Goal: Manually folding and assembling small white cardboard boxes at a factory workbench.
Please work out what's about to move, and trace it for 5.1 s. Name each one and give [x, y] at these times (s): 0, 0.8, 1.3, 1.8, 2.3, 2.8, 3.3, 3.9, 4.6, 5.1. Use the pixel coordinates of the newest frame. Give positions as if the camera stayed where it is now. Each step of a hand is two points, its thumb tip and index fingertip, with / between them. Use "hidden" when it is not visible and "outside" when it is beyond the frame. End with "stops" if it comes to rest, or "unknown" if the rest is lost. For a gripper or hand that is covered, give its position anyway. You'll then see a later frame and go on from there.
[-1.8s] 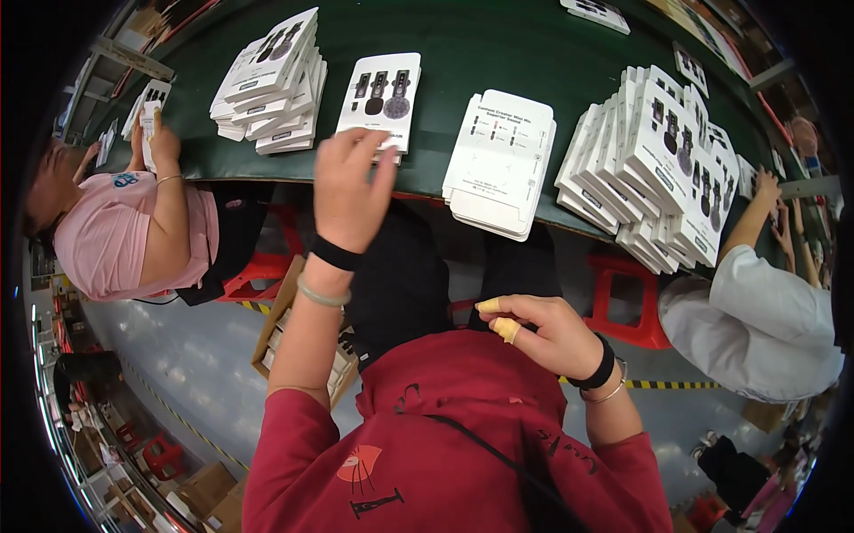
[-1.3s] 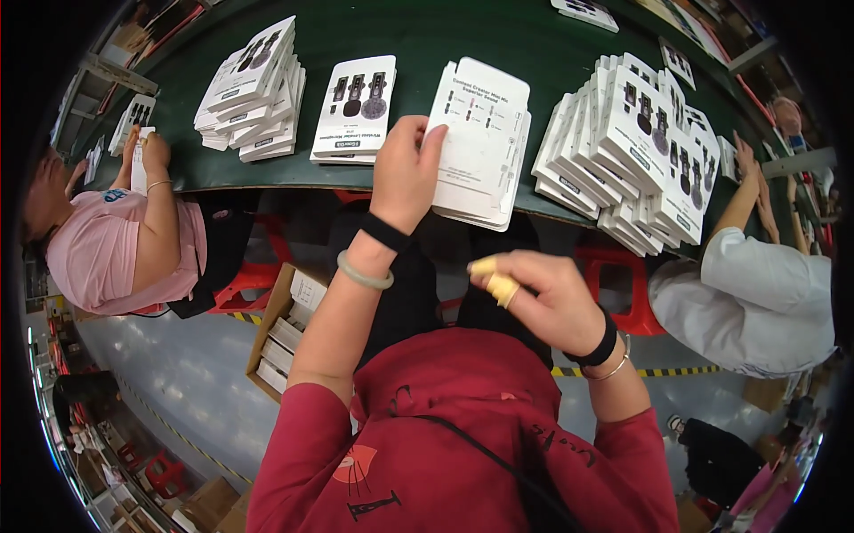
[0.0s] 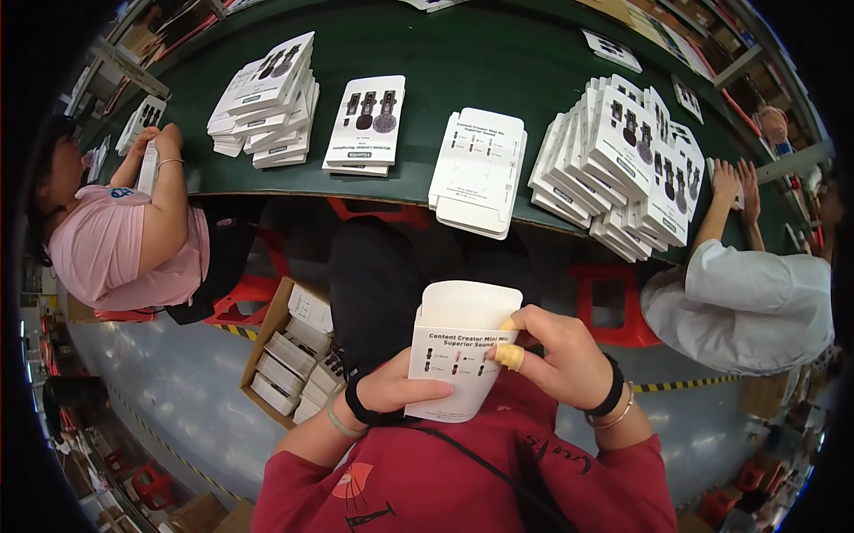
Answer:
white cardboard microphone box: [462, 352] [465, 353] [448, 364] [453, 373] [452, 374] [445, 380] [388, 164] [364, 109] stops
white cardboard microphone box: [478, 167] [478, 167] [478, 167] [478, 167] [478, 167] [478, 167] [478, 167] [478, 167] [487, 206] [455, 345]
left hand: [449, 387]/[478, 343] [429, 343]/[429, 310] [430, 339]/[425, 305] [442, 334]/[438, 327] [440, 328]/[427, 325] [445, 354]/[428, 344] [344, 200]/[346, 159] [394, 169]/[389, 143] [437, 235]/[432, 219] [438, 391]/[477, 339]
right hand: [497, 356]/[505, 340] [511, 317]/[480, 296] [479, 364]/[463, 335] [486, 341]/[466, 324] [483, 329]/[483, 320] [488, 369]/[478, 347] [522, 315]/[508, 279] [494, 326]/[476, 309] [521, 229]/[526, 203] [488, 349]/[498, 322]

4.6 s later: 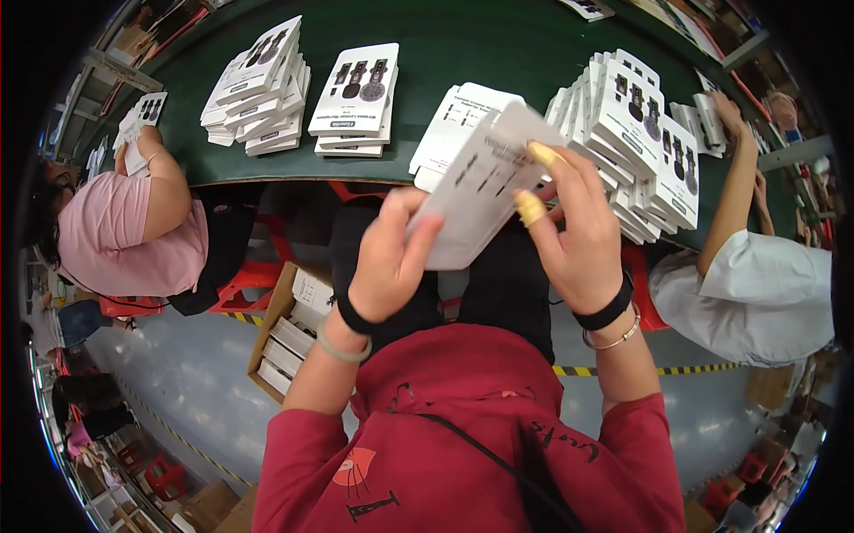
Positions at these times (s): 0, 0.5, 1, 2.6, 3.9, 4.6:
white cardboard microphone box: [483, 184] [451, 332] [460, 324] [448, 356] [361, 74] [361, 74]
white cardboard microphone box: [454, 127] [454, 127] [454, 127] [454, 127] [493, 120] [443, 277]
left hand: [430, 216]/[425, 200] [434, 379]/[477, 324] [442, 343]/[448, 301] [432, 313]/[426, 308] [457, 155]/[435, 137] [432, 324]/[473, 261]
right hand: [519, 209]/[524, 180] [485, 337]/[496, 308] [493, 335]/[498, 311] [475, 326]/[464, 317] [407, 121]/[387, 94] [476, 255]/[497, 236]

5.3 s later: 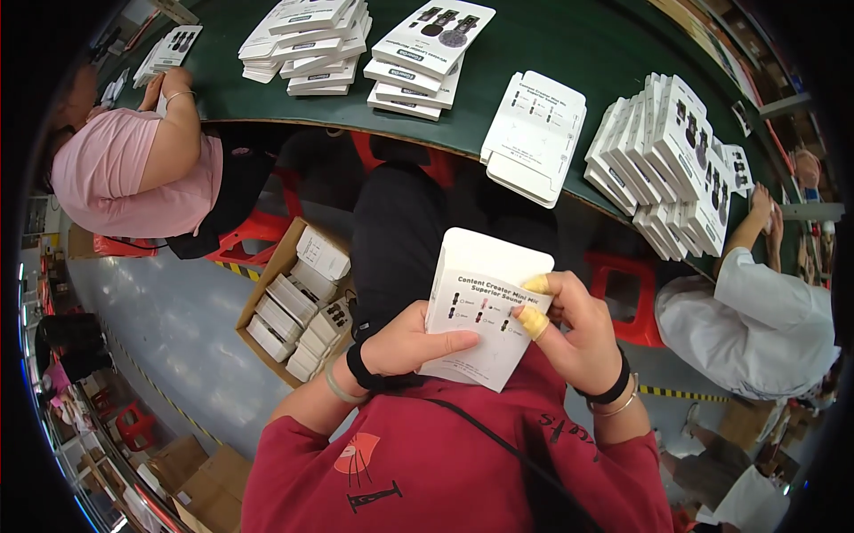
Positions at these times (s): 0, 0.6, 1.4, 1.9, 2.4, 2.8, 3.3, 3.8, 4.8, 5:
white cardboard microphone box: [486, 309] [493, 312] [476, 332] [474, 335] [489, 204] [419, 15] [410, 27] stops
white cardboard microphone box: [534, 133] [534, 133] [534, 133] [534, 133] [534, 133] [534, 133] [554, 95] [537, 129] [498, 311] [500, 307]
left hand: [470, 336]/[488, 300] [461, 299]/[462, 257] [465, 293]/[476, 256] [472, 296]/[462, 289] [368, 220]/[350, 187] [400, 169]/[407, 162] [519, 142]/[501, 121] [496, 142]/[494, 135] [482, 345]/[500, 306] [479, 321]/[480, 274]
right hand: [518, 314]/[528, 292] [551, 279]/[526, 246] [519, 319]/[506, 287] [518, 309]/[514, 300] [557, 238]/[542, 185] [450, 53]/[436, 21] [497, 122]/[490, 82] [572, 149]/[579, 125] [527, 323]/[541, 307] [535, 322]/[543, 297]

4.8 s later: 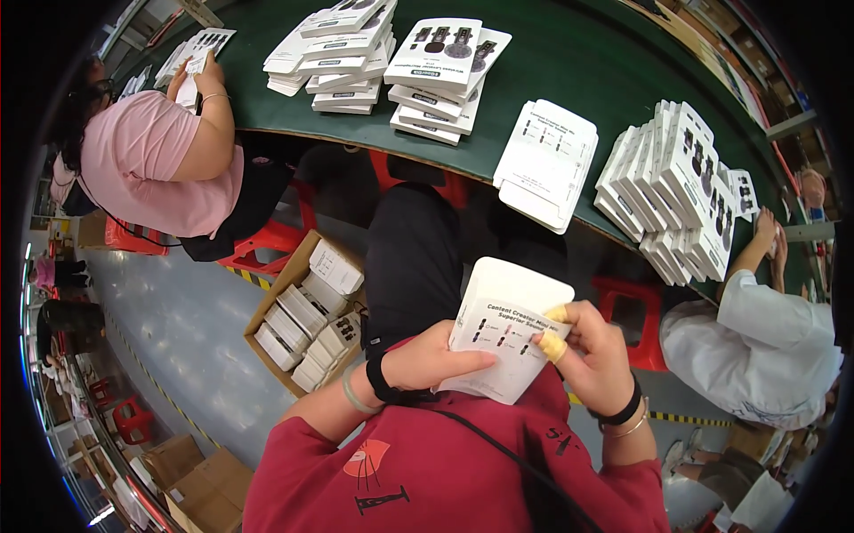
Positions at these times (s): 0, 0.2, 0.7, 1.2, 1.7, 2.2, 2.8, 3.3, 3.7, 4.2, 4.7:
white cardboard microphone box: [507, 330] [510, 325] [512, 331] [505, 341] [500, 351] [490, 352] [518, 30] [435, 43] stops
white cardboard microphone box: [547, 160] [547, 160] [547, 160] [547, 160] [547, 160] [547, 160] [547, 160] [568, 139] [544, 163] [486, 327] [494, 344]
left hand: [490, 363]/[508, 326] [488, 340]/[491, 295] [479, 325]/[488, 294] [491, 322]/[491, 266] [491, 310]/[491, 304] [485, 329]/[472, 321] [435, 193]/[435, 183] [524, 170]/[519, 153] [513, 171]/[510, 161] [471, 370]/[524, 318] [476, 390]/[516, 344]
right hand: [534, 343]/[548, 328] [541, 342]/[550, 319] [559, 314]/[534, 285] [532, 346]/[523, 315] [536, 327]/[519, 311] [531, 345]/[530, 333] [574, 100]/[575, 49] [467, 92]/[451, 63] [580, 154]/[586, 131] [525, 306]/[544, 295] [533, 345]/[543, 327]

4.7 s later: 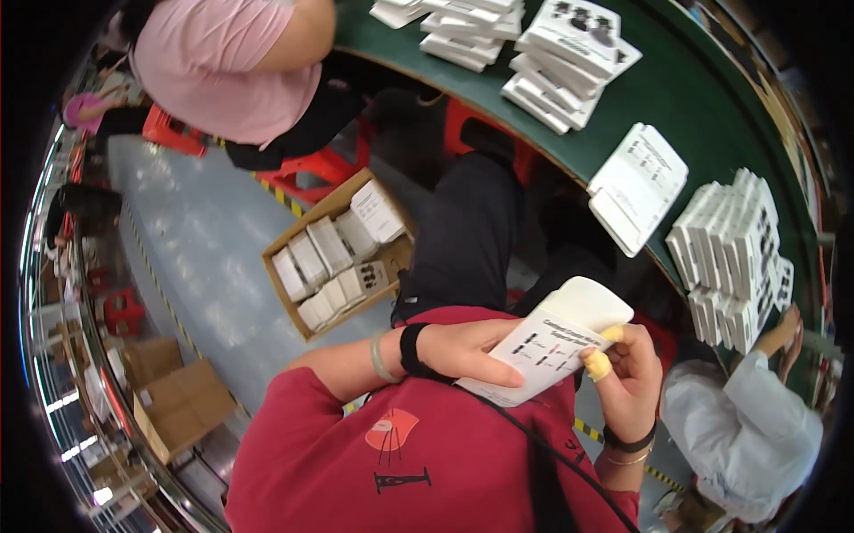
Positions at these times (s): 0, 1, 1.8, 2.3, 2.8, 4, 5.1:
white cardboard microphone box: [547, 342] [551, 324] [515, 333] [518, 336] [523, 347] [643, 112] [566, 22]
left hand: [518, 384]/[564, 348] [530, 313]/[541, 259] [524, 314]/[521, 255] [545, 293]/[547, 283] [542, 312]/[535, 304] [387, 155]/[412, 129] [627, 182]/[607, 148]
right hand: [583, 355]/[596, 340] [618, 321]/[600, 293] [563, 336]/[561, 299] [579, 322]/[570, 296] [580, 322]/[572, 319] [710, 227]/[718, 174] [649, 259]/[653, 236]

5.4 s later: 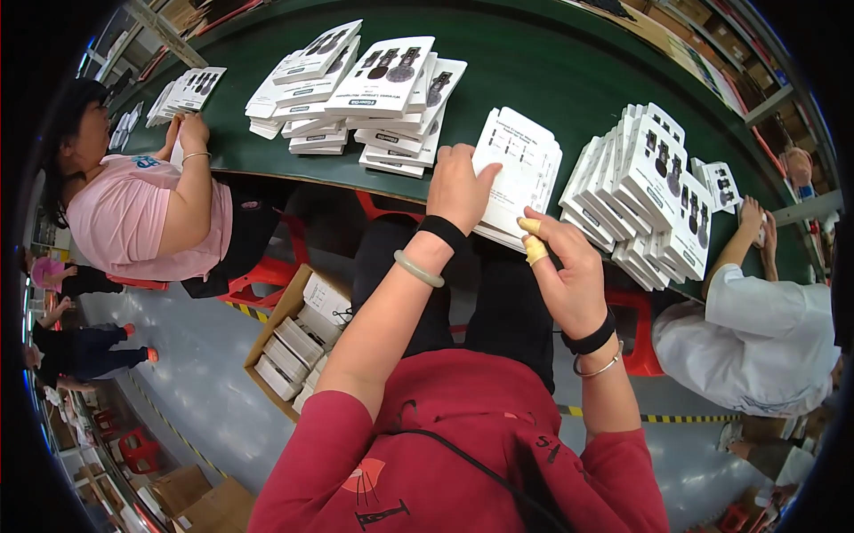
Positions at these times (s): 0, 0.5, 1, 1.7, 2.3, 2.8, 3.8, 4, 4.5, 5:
white cardboard microphone box: [514, 171] [484, 262] [458, 355] [470, 347] [465, 363] [452, 373] [476, 367] [492, 348] [541, 111] [517, 89]
left hand: [494, 171]/[469, 153] [454, 291]/[454, 268] [449, 395]/[490, 353] [447, 339]/[438, 299] [450, 352]/[447, 320] [444, 346]/[456, 305] [465, 342]/[447, 336] [472, 311]/[465, 309] [510, 190]/[478, 158] [492, 178]/[476, 173]
right hand: [536, 244]/[528, 223] [521, 254]/[532, 232] [500, 361]/[513, 340] [524, 347]/[526, 316] [505, 353]/[487, 324] [493, 362]/[479, 337] [512, 370]/[517, 357] [538, 362]/[534, 337] [565, 154]/[566, 124] [531, 132]/[533, 105]

